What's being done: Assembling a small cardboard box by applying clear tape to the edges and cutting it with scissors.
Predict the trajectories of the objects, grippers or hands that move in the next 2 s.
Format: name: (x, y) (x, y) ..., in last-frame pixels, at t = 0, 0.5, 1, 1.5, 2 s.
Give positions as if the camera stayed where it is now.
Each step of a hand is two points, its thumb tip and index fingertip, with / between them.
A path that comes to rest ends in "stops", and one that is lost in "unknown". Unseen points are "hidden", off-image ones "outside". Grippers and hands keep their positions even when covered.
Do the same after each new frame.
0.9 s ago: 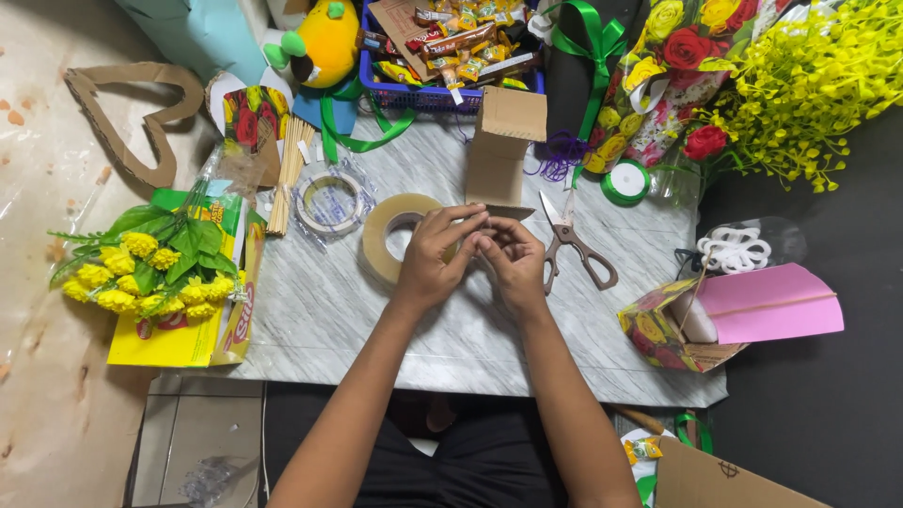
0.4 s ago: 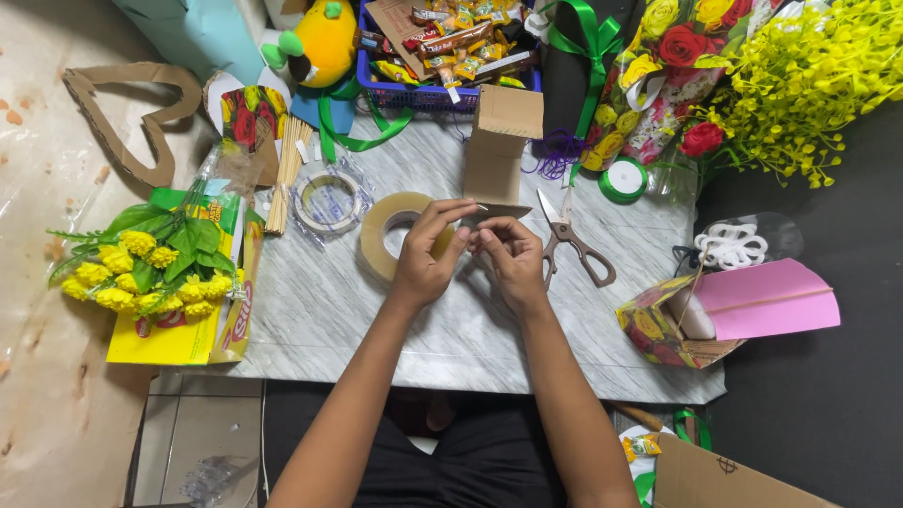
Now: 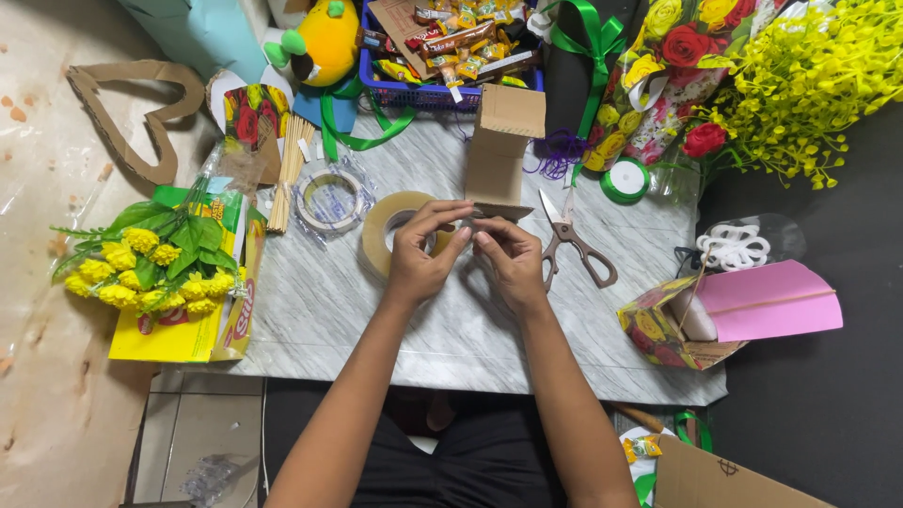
left hand: (471, 228)/(475, 208) (475, 237)/(454, 189) (466, 232)/(475, 215) (461, 226)/(469, 208) (456, 224)/(465, 208)
right hand: (477, 233)/(474, 222) (470, 240)/(468, 233) (468, 247)/(464, 239) (462, 243)/(482, 205) (460, 247)/(473, 225)

